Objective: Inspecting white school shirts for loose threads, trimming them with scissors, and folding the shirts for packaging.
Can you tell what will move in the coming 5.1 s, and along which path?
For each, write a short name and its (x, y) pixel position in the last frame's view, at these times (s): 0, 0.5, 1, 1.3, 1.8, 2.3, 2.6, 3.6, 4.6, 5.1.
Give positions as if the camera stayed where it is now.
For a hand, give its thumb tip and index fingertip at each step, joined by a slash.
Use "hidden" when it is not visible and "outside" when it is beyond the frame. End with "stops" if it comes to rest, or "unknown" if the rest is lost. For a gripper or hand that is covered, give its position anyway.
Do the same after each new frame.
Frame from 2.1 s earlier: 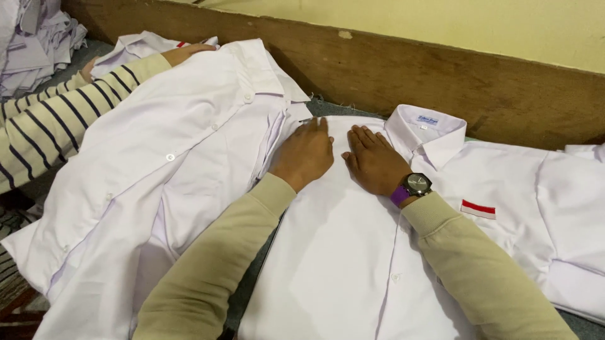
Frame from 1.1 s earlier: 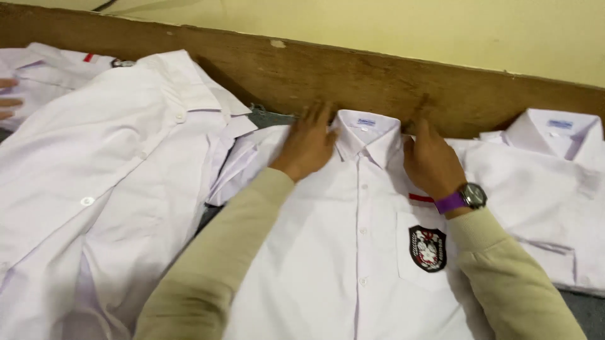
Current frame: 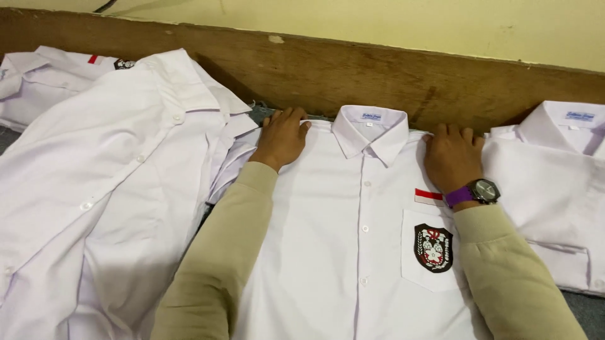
white school shirt with flag patch and pocket badge: (364, 250) (364, 248) (363, 248) (364, 247) (363, 252) (363, 261) (359, 253) (361, 262) stops
left hand: (306, 122)/(304, 121) (297, 121)/(298, 121) (287, 113)/(289, 114) (287, 114)/(288, 116) (290, 118)/(287, 116) (336, 159)/(327, 124) (343, 166)/(329, 130) (328, 148)/(309, 116) (323, 161)/(311, 138) (321, 160)/(315, 127)
right hand: (427, 136)/(439, 137) (428, 140)/(439, 142) (430, 142)/(439, 142) (431, 141)/(439, 141) (438, 132)/(447, 131) (363, 142)/(366, 131) (355, 127)/(359, 129) (369, 135)/(375, 119) (434, 214)/(426, 192) outside/(527, 304)

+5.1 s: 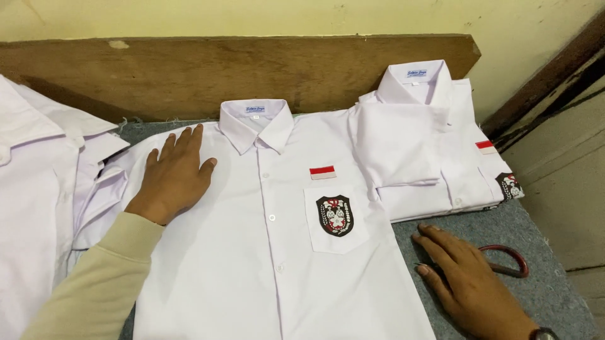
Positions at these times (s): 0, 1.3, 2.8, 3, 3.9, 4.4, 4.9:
white school shirt with flag patch and pocket badge: (276, 250) (277, 250) (283, 240) (303, 257) (292, 262) (298, 244) (317, 235)
left hand: (211, 160)/(198, 128) (372, 119)/(379, 95) outside outside (125, 125)/(123, 104) (94, 120)/(99, 102) (102, 130)/(119, 109)
right hand: (422, 272)/(415, 235) (401, 284)/(419, 290) (484, 265)/(463, 250) (458, 310)/(430, 293) (321, 199)/(320, 194) (346, 160)/(348, 154) (420, 95)/(427, 90)

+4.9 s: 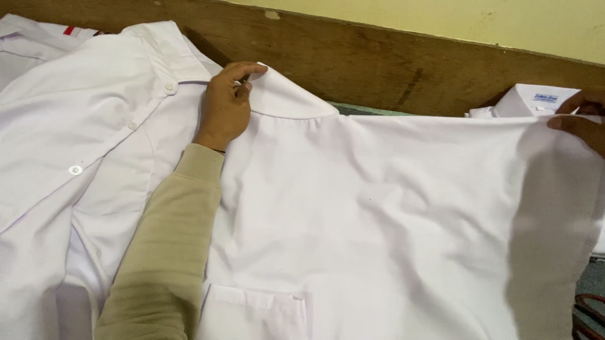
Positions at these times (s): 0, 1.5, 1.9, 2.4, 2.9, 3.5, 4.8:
white school shirt with flag patch and pocket badge: (383, 236) (358, 241) (362, 248) (360, 248) (378, 245) (367, 245) (387, 266)
left hand: (247, 88)/(267, 73) (273, 91)/(262, 46) (242, 127)/(237, 129) (243, 145)/(225, 137) (280, 99)/(263, 100) (274, 92)/(265, 92) (342, 251)/(335, 210)
right hand: (546, 123)/(557, 119) (346, 96)/(358, 75) (364, 142)/(372, 143) (443, 131)/(456, 136) (490, 108)/(496, 125) (502, 122)/(512, 125) (365, 253)/(374, 218)

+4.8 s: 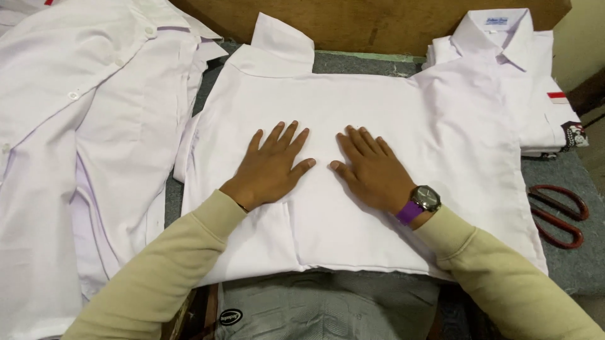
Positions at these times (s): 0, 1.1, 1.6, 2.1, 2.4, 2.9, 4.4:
left hand: (312, 161)/(306, 134) (197, 252)/(171, 273) (173, 262)/(150, 251) (295, 232)/(290, 195) (258, 236)/(259, 196) (216, 246)/(208, 201) (282, 176)/(277, 145)
right hand: (333, 162)/(342, 139) (402, 243)/(408, 203) (390, 254)/(401, 210) (362, 248)/(373, 209) (457, 246)/(467, 207) (496, 258)/(506, 223) (335, 198)/(347, 155)

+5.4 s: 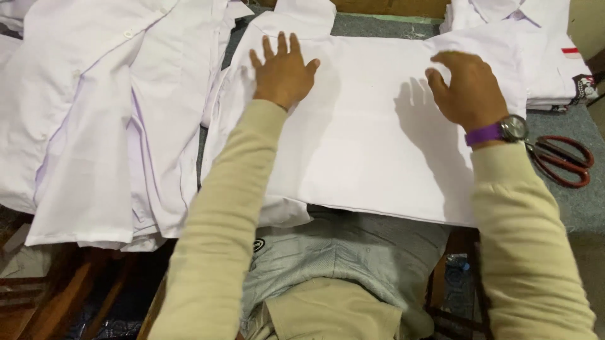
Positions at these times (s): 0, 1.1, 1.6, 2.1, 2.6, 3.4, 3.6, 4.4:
left hand: (315, 62)/(291, 38) (332, 60)/(309, 36) (343, 69)/(331, 49) (342, 71)/(332, 53) (356, 82)/(360, 65) (323, 101)/(339, 78) (336, 81)/(339, 81) (327, 92)/(339, 83)
right hand: (432, 76)/(435, 62) (409, 68)/(422, 46) (378, 92)/(372, 84) (485, 37)/(480, 41) (589, 43)/(585, 54) (333, 77)/(322, 81) (331, 72)/(339, 83) (336, 94)/(334, 100)

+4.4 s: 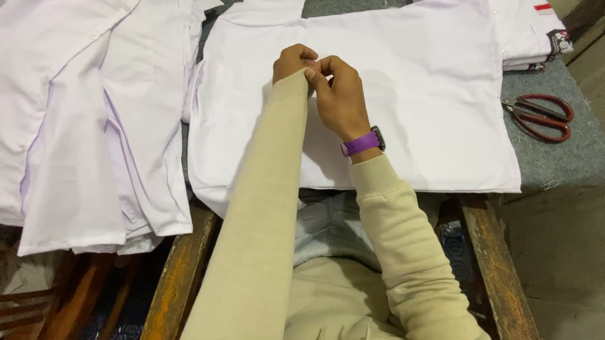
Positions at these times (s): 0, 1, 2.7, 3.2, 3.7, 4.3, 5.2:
left hand: (305, 71)/(316, 61) (410, 99)/(391, 98) (377, 94)/(365, 82) (366, 61)/(357, 82) (385, 68)/(382, 76) (376, 104)/(364, 93) (271, 153)/(260, 124)
right hand: (311, 70)/(311, 76) (364, 19)/(365, 24) (336, 41)/(341, 47) unknown

